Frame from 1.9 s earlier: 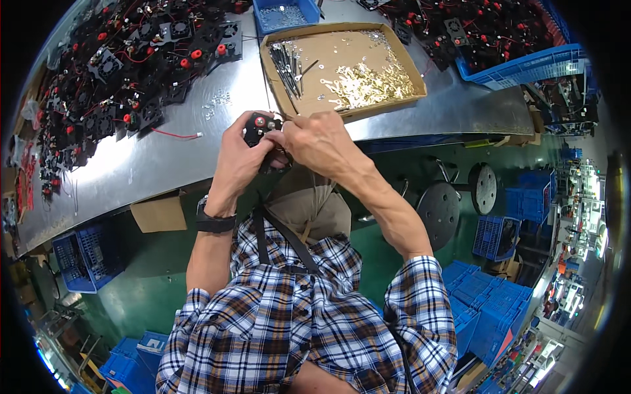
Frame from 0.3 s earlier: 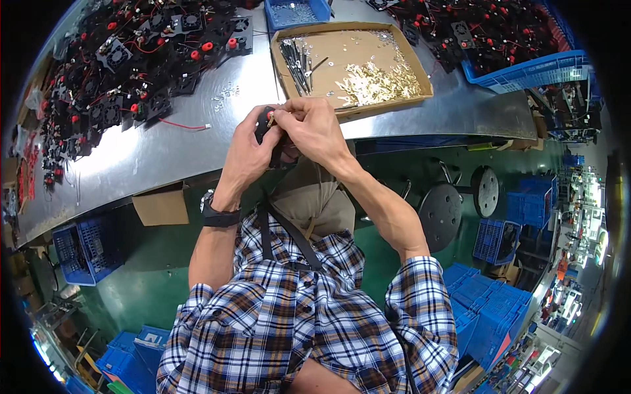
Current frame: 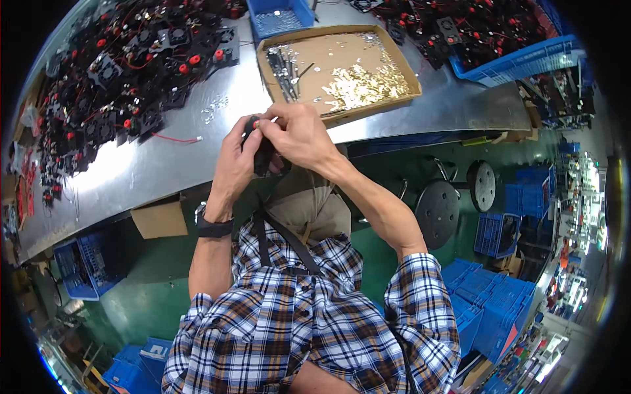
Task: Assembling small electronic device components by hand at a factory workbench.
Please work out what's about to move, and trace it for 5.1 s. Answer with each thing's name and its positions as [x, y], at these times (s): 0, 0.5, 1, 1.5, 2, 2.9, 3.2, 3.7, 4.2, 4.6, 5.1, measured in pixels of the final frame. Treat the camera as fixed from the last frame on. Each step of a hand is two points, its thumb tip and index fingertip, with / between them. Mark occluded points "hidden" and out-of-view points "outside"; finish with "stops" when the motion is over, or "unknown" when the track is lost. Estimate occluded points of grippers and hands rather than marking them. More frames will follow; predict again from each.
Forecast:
black plastic fan panel with red terminal and wires: [260, 144] [260, 143] [262, 141] [263, 143] [263, 138] [268, 134] [270, 133] [263, 133] [258, 138] [257, 145] [257, 147]
left hand: [261, 127]/[270, 121] [258, 128]/[268, 122] [261, 129]/[271, 120] [263, 130]/[271, 123] [263, 127]/[266, 124] [268, 128]/[267, 121] [269, 127]/[269, 121] [258, 120]/[264, 117] [256, 123]/[268, 118] [252, 136]/[267, 128] [253, 139]/[267, 130]
right hand: [265, 121]/[265, 127] [371, 51]/[370, 47] [347, 47]/[347, 47] [264, 125]/[266, 121] [265, 119]/[271, 118] [272, 121]/[275, 121] [278, 127]/[278, 124] [269, 116]/[270, 115] [328, 83]/[325, 80] [286, 120]/[282, 115] [277, 113]/[280, 111]

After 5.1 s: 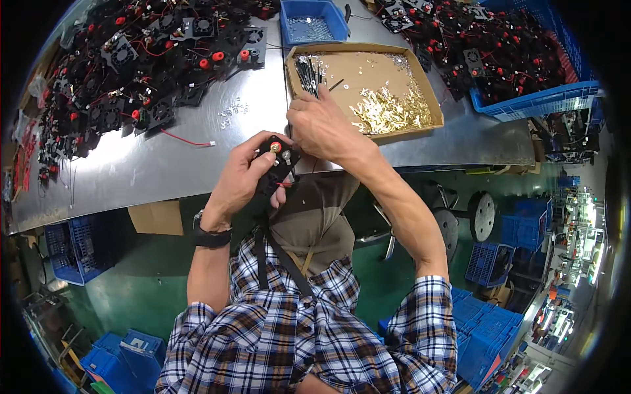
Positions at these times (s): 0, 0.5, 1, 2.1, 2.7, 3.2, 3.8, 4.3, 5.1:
black plastic fan panel with red terminal and wires: [277, 164] [253, 173] [259, 163] [262, 165] [266, 162] [265, 162] [266, 165] [263, 162] [203, 158]
left hand: [274, 154]/[289, 146] [252, 163]/[264, 153] [256, 152]/[269, 143] [260, 154]/[272, 146] [265, 153]/[276, 148] [265, 153]/[274, 148] [266, 157]/[271, 150] [264, 153]/[273, 147] [195, 141]/[207, 125]
right hand: [299, 128]/[302, 126] [349, 114]/[339, 104] [391, 64]/[390, 59] [397, 71]/[402, 73] [337, 93]/[337, 89] [269, 141]/[273, 142] [277, 157]/[276, 147] [270, 153]/[281, 148] [306, 225]/[305, 215]

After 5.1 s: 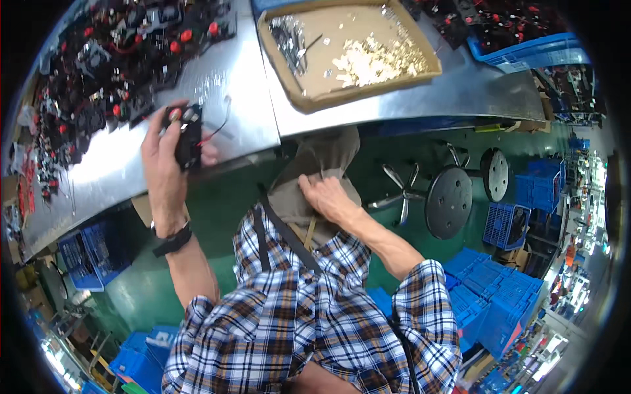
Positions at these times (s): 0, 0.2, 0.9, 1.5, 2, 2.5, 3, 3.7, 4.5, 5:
black plastic fan panel with red terminal and wires: [185, 134] [135, 117] [89, 33] [80, 32] hidden hidden hidden hidden hidden hidden
black plastic fan panel with red terminal and red lead: hidden hidden hidden [461, 35] [391, 73] [243, 139] [257, 116] [258, 133] [205, 154] [208, 151]
left hand: [174, 118]/[186, 101] [115, 101]/[121, 81] [95, 32]/[79, 24] [96, 30]/[77, 24] [187, 61]/[199, 34] [243, 116]/[250, 105] [261, 99]/[263, 85] [271, 134]/[267, 110] [214, 144]/[211, 129] [219, 141]/[215, 129]
right hand: [310, 192]/[308, 182] [318, 184]/[317, 177] [427, 30]/[436, 24] [455, 36]/[457, 39] [401, 90]/[389, 88] [318, 57]/[307, 47] [319, 78]/[309, 74] [282, 126]/[285, 126] [224, 100]/[223, 96] [228, 95]/[225, 91]

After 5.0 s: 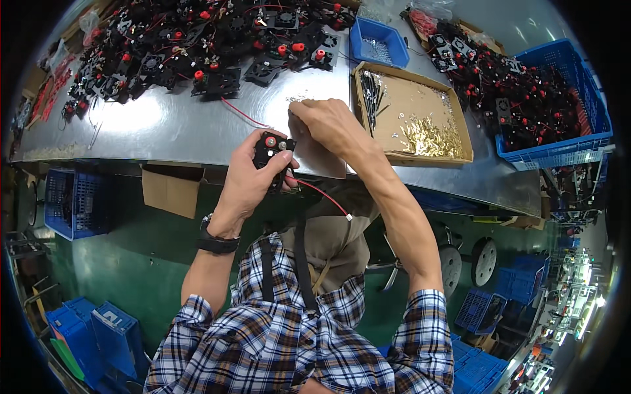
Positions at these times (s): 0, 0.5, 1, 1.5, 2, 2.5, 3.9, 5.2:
black plastic fan panel with red terminal and red lead: [274, 157] [276, 155] [279, 151] [276, 152] [276, 154] [324, 148] [325, 143] [339, 137]
left hand: [291, 152]/[288, 140] [291, 150]/[287, 139] [296, 149]/[294, 143] [293, 147]/[291, 141] [294, 150]/[291, 141] [339, 149]/[336, 140] [342, 146]/[339, 141] [340, 140]/[339, 128]
right hand: [303, 116]/[301, 111] [296, 125]/[297, 122] [298, 140]/[300, 142] [293, 139]/[299, 147] [401, 123]/[398, 117] [424, 114]/[421, 111] [345, 136]/[345, 136] [350, 136]/[362, 141]

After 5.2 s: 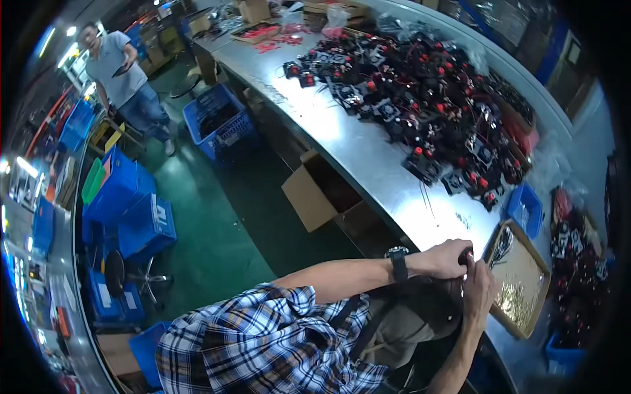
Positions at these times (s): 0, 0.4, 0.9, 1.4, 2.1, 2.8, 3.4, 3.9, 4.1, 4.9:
black plastic fan panel with red terminal and red lead: [464, 258] [466, 253] [466, 256] [463, 257] [456, 258] stops
right hand: [471, 262]/[474, 271] [471, 259]/[474, 267] [472, 260]/[473, 267] [469, 260]/[470, 271] [465, 259]/[464, 268] [458, 263]/[461, 266] [510, 286]/[510, 282] [511, 274]/[512, 270] [504, 267]/[506, 263] [507, 266]/[506, 264]

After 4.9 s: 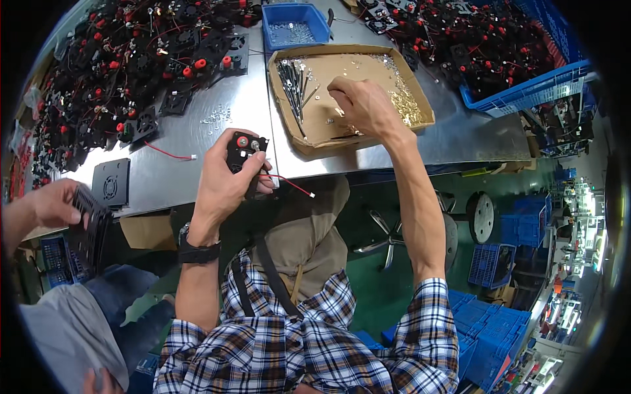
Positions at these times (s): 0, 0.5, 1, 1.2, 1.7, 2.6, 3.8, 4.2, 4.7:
right hand: [335, 93]/[334, 90] [343, 99]/[342, 96] [400, 97]/[401, 94] [398, 98]/[399, 99] [426, 92]/[425, 89] [401, 95]/[399, 93] [405, 91]/[404, 88] [408, 87]/[407, 83] [260, 140]/[262, 145]

